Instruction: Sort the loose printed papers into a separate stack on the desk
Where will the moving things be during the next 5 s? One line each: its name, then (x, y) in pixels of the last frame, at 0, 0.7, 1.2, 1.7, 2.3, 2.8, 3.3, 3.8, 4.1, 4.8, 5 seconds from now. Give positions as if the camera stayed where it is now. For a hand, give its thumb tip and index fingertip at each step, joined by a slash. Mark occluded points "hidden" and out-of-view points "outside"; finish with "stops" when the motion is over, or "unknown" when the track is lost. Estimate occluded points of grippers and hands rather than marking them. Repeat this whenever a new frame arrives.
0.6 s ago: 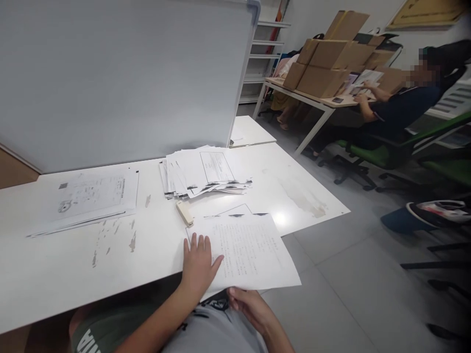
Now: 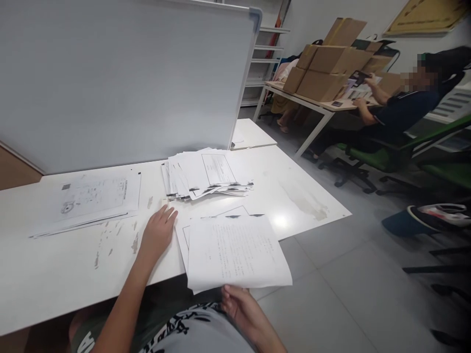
sheaf of papers with dense text: (235, 251) (169, 258) (170, 285) (168, 249) (177, 249) (172, 284) (178, 258) (193, 254) (195, 253) (224, 232) (170, 235)
cream stapler: (176, 213) (176, 213) (176, 213) (176, 213) (176, 213) (176, 213) (176, 213) (169, 212) (167, 211) (154, 218) (154, 218)
left hand: (170, 225)/(178, 217) (113, 280)/(130, 274) (119, 304)/(122, 287) (112, 272)/(114, 253) (124, 274)/(128, 267) (128, 303)/(126, 296) (122, 268)/(123, 255) (160, 243)/(170, 220) (162, 241)/(171, 219) (154, 251)/(154, 232) (103, 267)/(126, 241)
right hand: (227, 288)/(229, 294) (233, 233)/(227, 224) (218, 239)/(220, 229) (215, 231)/(218, 219) (218, 243)/(218, 237) (216, 266)/(214, 259) (215, 254)/(213, 246) (226, 252)/(223, 244) (226, 250)/(223, 243) (259, 235)/(258, 226) (211, 229)/(212, 222)

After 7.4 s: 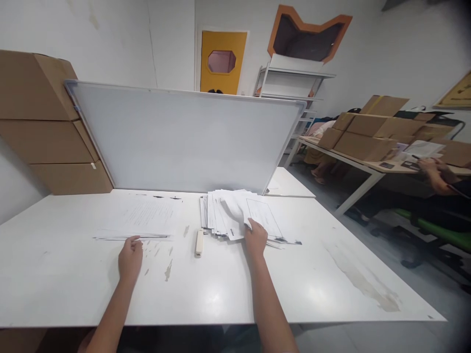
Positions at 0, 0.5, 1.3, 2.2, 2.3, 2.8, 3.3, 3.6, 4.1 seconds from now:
sheaf of papers with rectangular border: (258, 217) (252, 290) (232, 270) (217, 314) (216, 305) (214, 293) (210, 274) stops
cream stapler: (199, 243) (199, 243) (199, 243) (199, 243) (199, 243) (199, 243) (199, 243) (203, 232) (204, 232)
left hand: (138, 242)/(138, 238) (209, 268)/(217, 262) (187, 280)/(190, 276) (162, 322)/(163, 301) (162, 313)/(164, 293) (159, 302)/(161, 287) (180, 266)/(191, 246) (204, 255)/(211, 237) (208, 257)/(211, 240)
right hand: (250, 227)/(248, 218) (230, 318)/(225, 293) (277, 299)/(293, 268) (262, 304)/(255, 299) (260, 297)/(253, 290) (258, 295)/(252, 286) (250, 281)/(248, 270) (246, 278)/(248, 263) (248, 275)/(249, 263)

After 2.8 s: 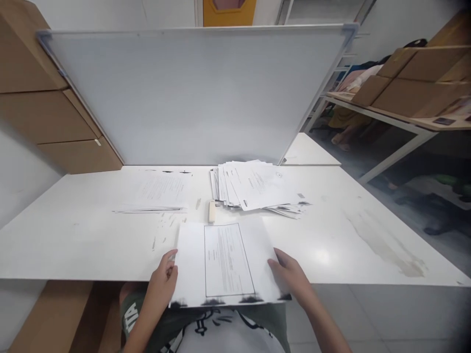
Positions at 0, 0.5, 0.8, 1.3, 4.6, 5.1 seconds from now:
sheaf of papers with rectangular border: (227, 261) (222, 245) (222, 244) (223, 245) (157, 191) (157, 191)
sheaf of papers with seal and QR code: (261, 183) (261, 183) (261, 183) (261, 183) (280, 192) (240, 233)
left hand: (176, 267)/(176, 254) (192, 236)/(202, 219) (215, 226)/(221, 209) (219, 228)/(222, 212) (205, 275)/(206, 278) (198, 258)/(205, 251)
right hand: (269, 261)/(263, 253) (262, 249)/(260, 239) (257, 246)/(259, 233) (259, 243)/(260, 233) (252, 211)/(253, 197) (231, 274)/(220, 261)

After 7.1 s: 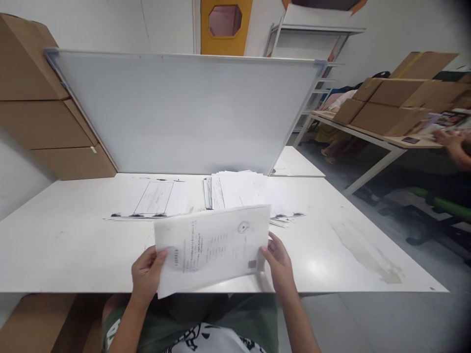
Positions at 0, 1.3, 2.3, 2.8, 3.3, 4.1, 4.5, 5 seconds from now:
sheaf of papers with seal and QR code: (213, 247) (212, 279) (220, 260) (222, 258) (210, 231) (142, 201) stops
cream stapler: (202, 221) (202, 221) (206, 211) (202, 215) (202, 217) (201, 222) stops
left hand: (166, 250)/(165, 249) (168, 265)/(158, 280) (215, 231)/(215, 214) (212, 235)/(213, 218) (132, 239)/(128, 229) (142, 233)/(132, 222) (142, 234)/(135, 224) (141, 234)/(136, 226)
right hand: (263, 245)/(265, 233) (250, 262)/(251, 272) (247, 252)/(245, 258) (246, 259)/(246, 267) (241, 231)/(241, 225) (229, 193)/(241, 182) (232, 211)/(248, 200) (246, 211)/(245, 207)

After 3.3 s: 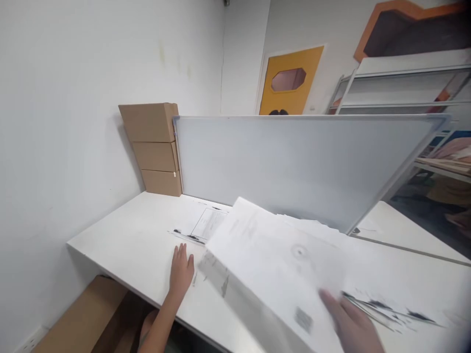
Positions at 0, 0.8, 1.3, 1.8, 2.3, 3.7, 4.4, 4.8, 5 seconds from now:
sheaf of papers with seal and QR code: (276, 275) (206, 218) stops
sheaf of faintly printed papers with black edge smudges: (373, 250) (373, 250) (373, 250) (355, 245) (355, 246) (384, 314) hidden (422, 345) (408, 345)
left hand: (191, 252)/(188, 240) (197, 248)/(191, 235) (197, 250)/(192, 238) (197, 250)/(193, 240) (197, 251)/(194, 242) (277, 295)/(276, 294) (300, 336)/(317, 343) (246, 292)/(248, 294) (241, 292)/(241, 290)
right hand: (319, 293)/(314, 283) (295, 237)/(312, 228) (298, 260)/(321, 253) (319, 267)/(316, 261) (301, 266)/(312, 256) outside/(297, 338) (392, 342)/(397, 324) (387, 342)/(376, 327) (384, 347)/(374, 331)

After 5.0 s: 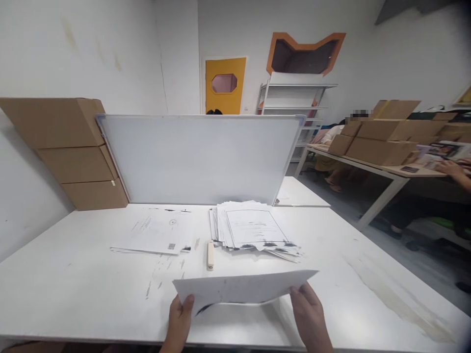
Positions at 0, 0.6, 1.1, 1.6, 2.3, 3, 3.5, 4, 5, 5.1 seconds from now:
sheaf of faintly printed papers with black edge smudges: (245, 288) (247, 310) (238, 283) (233, 287) (232, 288) (232, 289) (234, 305) (234, 337) (235, 300) (238, 299)
left hand: (192, 291)/(196, 289) (197, 293)/(198, 293) (190, 288)/(192, 282) (193, 288)/(193, 279) (195, 287)/(196, 277) (197, 286)/(198, 278) (178, 309)/(179, 303) (179, 320)/(161, 295) (199, 285)/(196, 263) (211, 281)/(210, 257)
right hand: (291, 286)/(287, 277) (286, 300)/(279, 287) (289, 290)/(283, 285) (281, 287)/(278, 282) (277, 285)/(276, 280) (277, 284)/(276, 280) (279, 302)/(276, 296) (282, 324)/(281, 321) (278, 307)/(276, 301) (278, 307)/(275, 301)

